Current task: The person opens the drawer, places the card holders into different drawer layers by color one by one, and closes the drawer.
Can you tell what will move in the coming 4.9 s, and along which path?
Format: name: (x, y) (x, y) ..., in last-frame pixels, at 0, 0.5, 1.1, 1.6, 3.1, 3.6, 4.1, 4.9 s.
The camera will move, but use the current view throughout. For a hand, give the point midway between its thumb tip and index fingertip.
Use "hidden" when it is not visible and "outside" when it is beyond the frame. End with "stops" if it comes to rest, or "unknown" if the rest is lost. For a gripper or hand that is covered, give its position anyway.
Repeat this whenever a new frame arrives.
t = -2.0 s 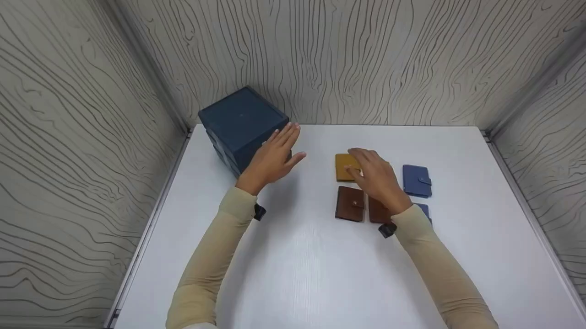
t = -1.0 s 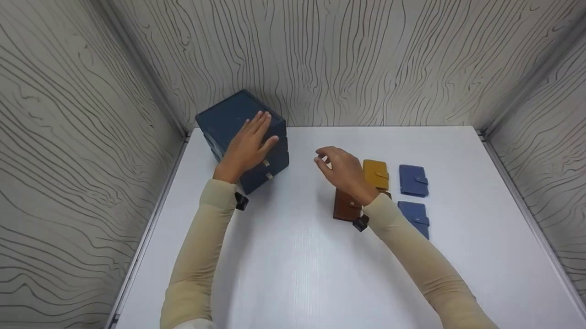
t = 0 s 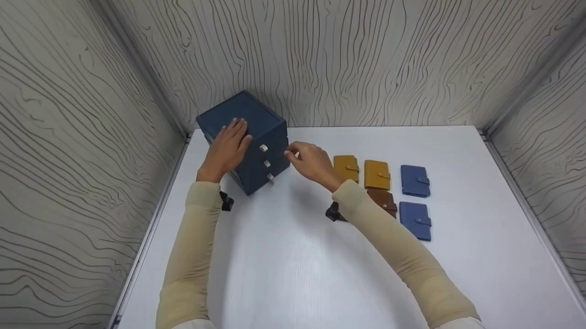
right hand: (293, 161) (284, 160) (275, 157) (271, 158) (273, 162) (275, 164) (278, 167) (282, 171)

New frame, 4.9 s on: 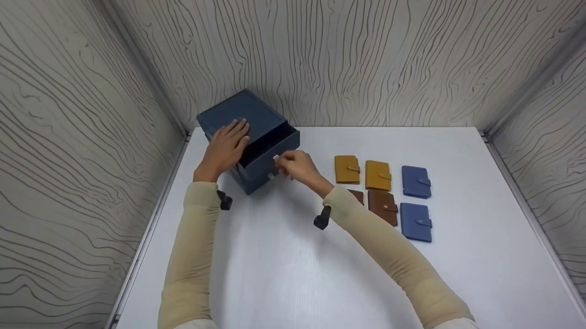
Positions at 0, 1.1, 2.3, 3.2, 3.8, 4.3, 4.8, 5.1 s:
dark blue drawer with white pull tab: (267, 152) (271, 156) (275, 159) stops
right hand: (283, 170) (290, 178) (297, 188) (303, 192) (303, 193) (308, 188) (316, 185) (323, 181)

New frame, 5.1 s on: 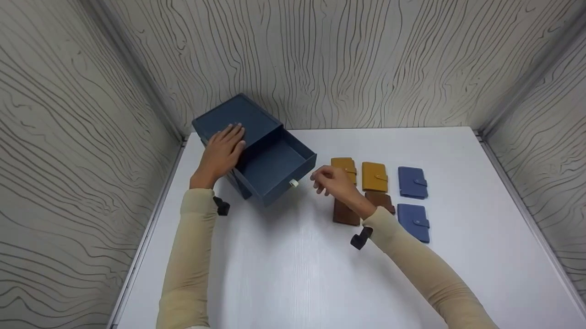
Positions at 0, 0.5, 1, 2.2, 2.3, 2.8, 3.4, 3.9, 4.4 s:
right hand: (320, 184) (330, 177) (339, 171) (353, 165) (354, 165) (360, 167) (363, 171) stops

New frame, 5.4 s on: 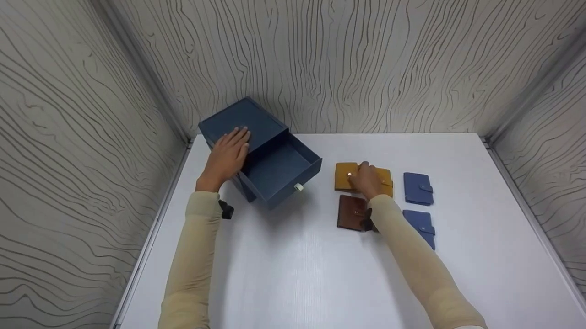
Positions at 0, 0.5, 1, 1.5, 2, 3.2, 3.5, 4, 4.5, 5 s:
yellow card holder: (347, 176) (347, 176) (347, 176) (348, 176) (350, 173) (348, 159) (346, 156) (343, 150) (341, 145) (335, 139)
right hand: (361, 181) (363, 181) (362, 181) (363, 181) (364, 177) (363, 161) (361, 157) (357, 150) (356, 144) (350, 139)

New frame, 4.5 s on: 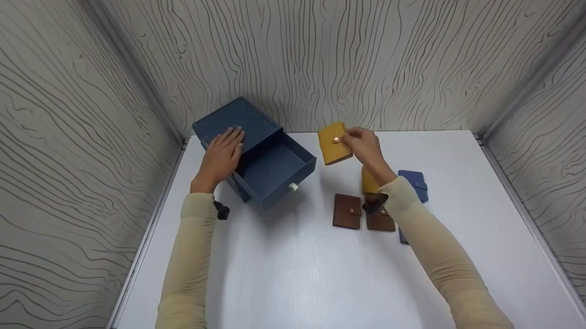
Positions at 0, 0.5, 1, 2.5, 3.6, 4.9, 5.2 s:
yellow card holder: (335, 143) (329, 138) (319, 138) (276, 158) (275, 169) stops
right hand: (350, 142) (344, 137) (334, 138) (290, 156) (293, 162) (310, 155) (319, 155)

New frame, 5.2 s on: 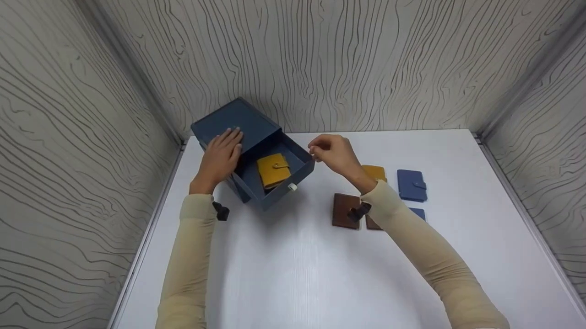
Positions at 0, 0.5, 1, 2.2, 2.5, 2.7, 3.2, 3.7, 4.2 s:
right hand: (318, 155) (331, 156) (344, 157) (371, 162) (375, 167) (378, 169) (386, 175) (389, 181) (388, 186)

